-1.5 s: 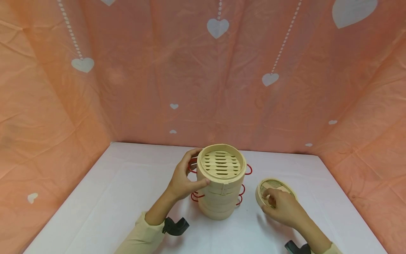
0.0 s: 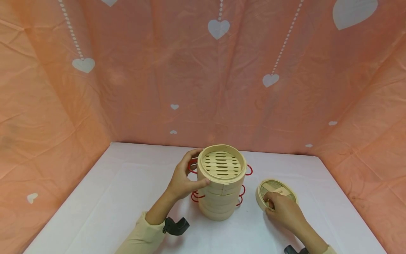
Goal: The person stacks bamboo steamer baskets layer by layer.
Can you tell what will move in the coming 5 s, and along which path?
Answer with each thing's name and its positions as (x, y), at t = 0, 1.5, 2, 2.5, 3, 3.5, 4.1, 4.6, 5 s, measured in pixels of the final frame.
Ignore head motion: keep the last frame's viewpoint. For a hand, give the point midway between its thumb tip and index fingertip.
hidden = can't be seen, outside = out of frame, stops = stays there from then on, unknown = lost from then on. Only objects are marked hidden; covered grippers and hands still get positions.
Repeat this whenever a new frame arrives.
bamboo steamer lid: (277, 198) (273, 182) (272, 173) (270, 164) (269, 153) (253, 147) (235, 151) (227, 155) (224, 156)
right hand: (264, 207) (268, 191) (269, 183) (270, 175) (270, 166) (257, 164) (240, 169) (233, 173) (230, 174)

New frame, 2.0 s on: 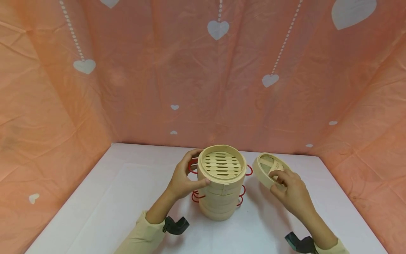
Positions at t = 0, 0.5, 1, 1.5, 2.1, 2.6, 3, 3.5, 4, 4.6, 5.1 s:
bamboo steamer lid: (272, 173) (270, 164) (269, 153) (253, 147) (235, 150) (227, 155) (224, 156) (223, 158) (223, 157) (223, 158) hidden
right hand: (270, 183) (270, 175) (270, 166) (257, 164) (240, 169) (233, 173) (230, 174) (228, 176) stops

